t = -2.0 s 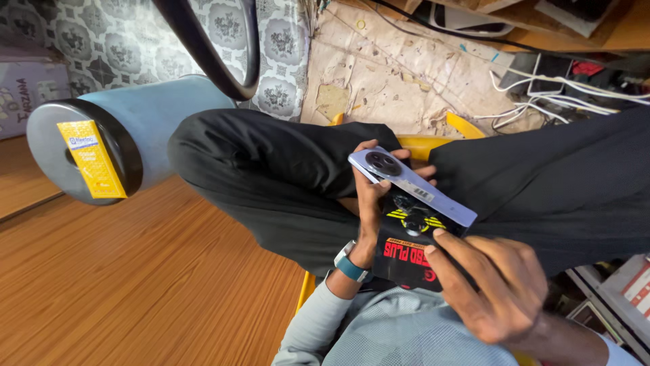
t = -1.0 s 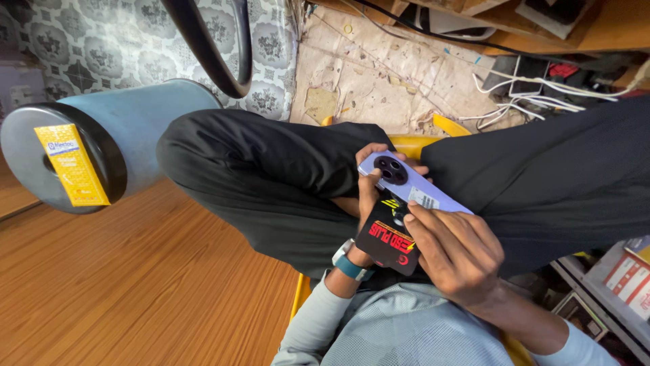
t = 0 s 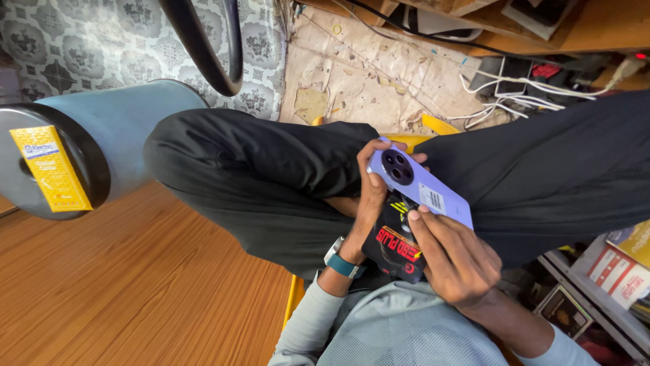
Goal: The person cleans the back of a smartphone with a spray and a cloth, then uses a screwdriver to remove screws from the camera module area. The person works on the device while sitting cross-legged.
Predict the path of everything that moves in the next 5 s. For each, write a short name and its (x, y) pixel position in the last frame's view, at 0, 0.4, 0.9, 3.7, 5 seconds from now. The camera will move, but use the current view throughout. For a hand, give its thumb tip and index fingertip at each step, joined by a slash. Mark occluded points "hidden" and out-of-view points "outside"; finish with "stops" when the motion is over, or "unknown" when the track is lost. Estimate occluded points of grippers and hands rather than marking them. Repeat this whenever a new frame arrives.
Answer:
purple smartphone body: (419, 189) (420, 191) (414, 186) (409, 158) (433, 142)
purple phone back cover: (421, 185) (423, 187) (417, 182) (443, 164) (462, 157)
black printed plastic card with pale back: (397, 237) (390, 232) (432, 221) (389, 120) (461, 86)
left hand: (373, 177)/(389, 144) (372, 174)/(389, 147) (424, 217)/(382, 135) (383, 131)/(374, 112) (424, 113)/(409, 108)
right hand: (431, 229)/(417, 208) (423, 222)/(411, 203) (432, 211)/(439, 207) unknown

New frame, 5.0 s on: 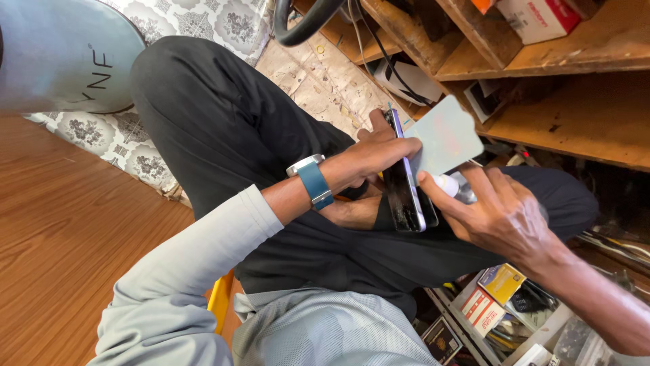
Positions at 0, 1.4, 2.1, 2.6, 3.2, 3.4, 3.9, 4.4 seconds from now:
purple smartphone body: (405, 173) (395, 201) (405, 184) (411, 199) (397, 179) (398, 162) (374, 170) (388, 183)
purple phone back cover: (425, 193) (413, 185) (416, 178) (421, 196) (399, 155) (400, 151) (385, 167) (390, 169)
black printed plastic card with pale back: (443, 137) (396, 236) (392, 189) (405, 207) (445, 191) (423, 175) (387, 170) (444, 177)
clear spray bottle: (462, 190) (495, 199) outside outside hidden hidden hidden hidden
left hand: (413, 146)/(391, 139) (393, 208)/(460, 123) (424, 179)/(433, 104) (422, 183)/(424, 114) (405, 173)/(403, 98) (408, 177)/(402, 101) (374, 141)/(363, 111) (389, 162)/(380, 109)
right hand: (451, 203)/(423, 178) (429, 205)/(464, 160) unknown

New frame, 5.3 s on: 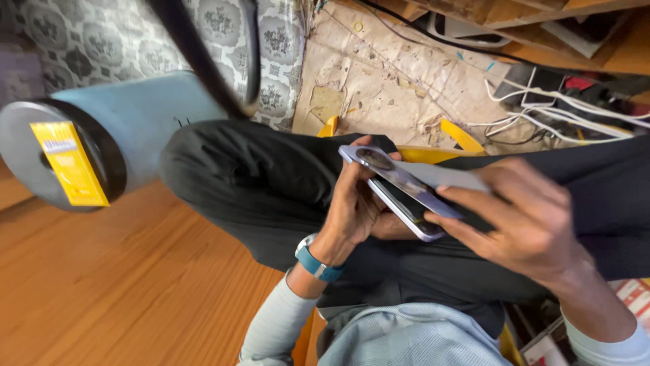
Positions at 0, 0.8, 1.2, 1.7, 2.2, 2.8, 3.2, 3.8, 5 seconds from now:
purple smartphone body: (398, 205) (396, 211) (401, 204) (381, 182) (383, 181) (390, 188) (383, 191) (379, 184) (426, 220)
purple phone back cover: (400, 181) (388, 189) (392, 172) (386, 165) (390, 170) (397, 177) (391, 178) (393, 174) (432, 211)
black printed plastic card with pale back: (442, 178) (387, 163) (394, 157) (397, 152) (400, 164) (407, 155) (403, 165) (414, 172) (411, 270)
left hand: (349, 154)/(369, 139) (385, 193)/(361, 141) (388, 180)/(376, 145) (383, 172)/(375, 143) (388, 181)/(376, 143) (388, 177)/(377, 150) (382, 181)/(371, 151) (375, 176)/(371, 150) (390, 203)/(387, 155)
right hand: (438, 210)/(449, 184) (406, 213)/(397, 184) (414, 193)/(422, 191) (416, 191)/(428, 195) (421, 203)/(431, 196) (420, 200)/(419, 186) (421, 200)/(429, 201) (420, 204)/(430, 188) (437, 261)/(441, 249)

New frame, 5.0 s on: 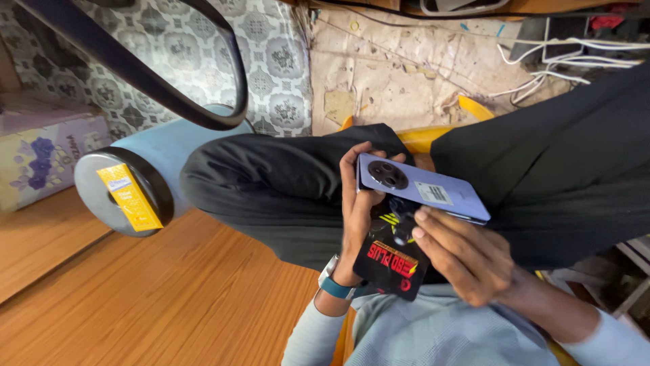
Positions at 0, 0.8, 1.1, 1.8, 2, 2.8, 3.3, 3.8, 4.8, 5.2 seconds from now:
purple smartphone body: (418, 199) (408, 185) (409, 190) (379, 165) (377, 167) (386, 178) (385, 180) (381, 185) (373, 178) (381, 175)
purple phone back cover: (422, 189) (412, 179) (412, 183) (382, 148) (381, 147) (387, 152) stops
black printed plastic card with pale back: (394, 249) (390, 232) (524, 115) (401, 131) (401, 132) (409, 133) (409, 129) (407, 127) (408, 145) (411, 139)
left hand: (378, 187)/(370, 142) (369, 172)/(370, 145) (366, 160)/(364, 136) (375, 156)/(348, 114) (371, 158)/(344, 115) (389, 169)/(379, 134) (380, 172)/(375, 143) (375, 173)/(370, 148) (371, 177)/(373, 145) (398, 171)/(378, 129)
right hand: (421, 238)/(421, 225) (432, 225)/(422, 212) (491, 163)/(486, 136) (404, 176)/(407, 162) (404, 172)/(408, 162) (406, 172)/(412, 165) (405, 167)/(415, 165) (406, 167)/(417, 161) (399, 184)/(412, 174) (399, 175)/(410, 169)

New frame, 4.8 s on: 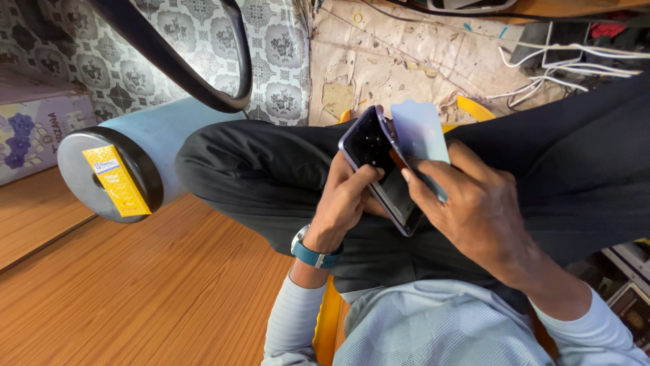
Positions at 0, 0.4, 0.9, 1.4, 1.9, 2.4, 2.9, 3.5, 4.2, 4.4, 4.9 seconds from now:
purple smartphone body: (378, 171) (388, 168) (386, 166) (381, 171) (380, 183) (364, 183) (356, 169) (300, 138) (364, 62) (364, 65) (365, 60)
purple phone back cover: (396, 147) (401, 147) (405, 145) (417, 156) (427, 164) (444, 160) (452, 136) (588, 111) hidden outside outside
black printed plastic card with pale back: (420, 137) (423, 132) (412, 120) (424, 120) (434, 126) (481, 218) (480, 172) outside hidden hidden hidden
left hand: (377, 170)/(379, 138) (405, 165)/(388, 122) (404, 162)/(363, 111) (389, 167)/(381, 136) (381, 176)/(381, 137) (357, 170)/(370, 146) (361, 152)/(372, 132) (260, 111)/(294, 60) (297, 29)/outside (303, 29)/outside (305, 20)/outside
right hand: (409, 176)/(423, 167) (409, 167)/(421, 162) (405, 171)/(412, 156) (408, 167)/(415, 161) (416, 176)/(423, 170) (434, 175)/(428, 172) (446, 129)/(436, 122) outside/(639, 56) unknown

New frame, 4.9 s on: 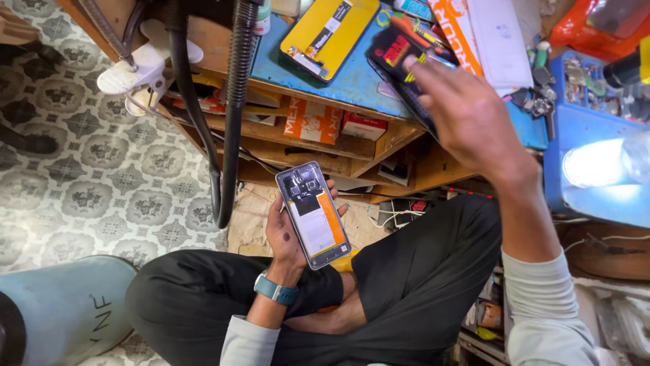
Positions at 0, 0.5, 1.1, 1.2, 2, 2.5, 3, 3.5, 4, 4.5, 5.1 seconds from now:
purple smartphone body: (313, 216) (316, 216) (316, 215) (316, 215) (314, 210) (335, 249) (383, 241) (367, 180) (348, 187) (340, 195) (337, 202)
black printed plastic card with pale back: (404, 59) (421, 77) stops
left hand: (279, 193)/(318, 174) (280, 193)/(322, 175) (279, 193)/(319, 175) (279, 193)/(319, 175) (281, 196)/(318, 174) (292, 236)/(340, 207) (341, 225)/(389, 194) (329, 156)/(387, 143) (315, 164)/(367, 156) (308, 174)/(360, 164) (303, 182)/(354, 173)
right hand: (433, 97)/(417, 70) (437, 140)/(444, 130) (444, 126)/(444, 129) (445, 126)/(446, 131) (461, 183)/(463, 188) (383, 301)/(371, 286) (515, 122)/(526, 127) (528, 105)/(536, 102) (556, 96)/(558, 97) (443, 156)/(441, 140) (430, 116)/(420, 112)

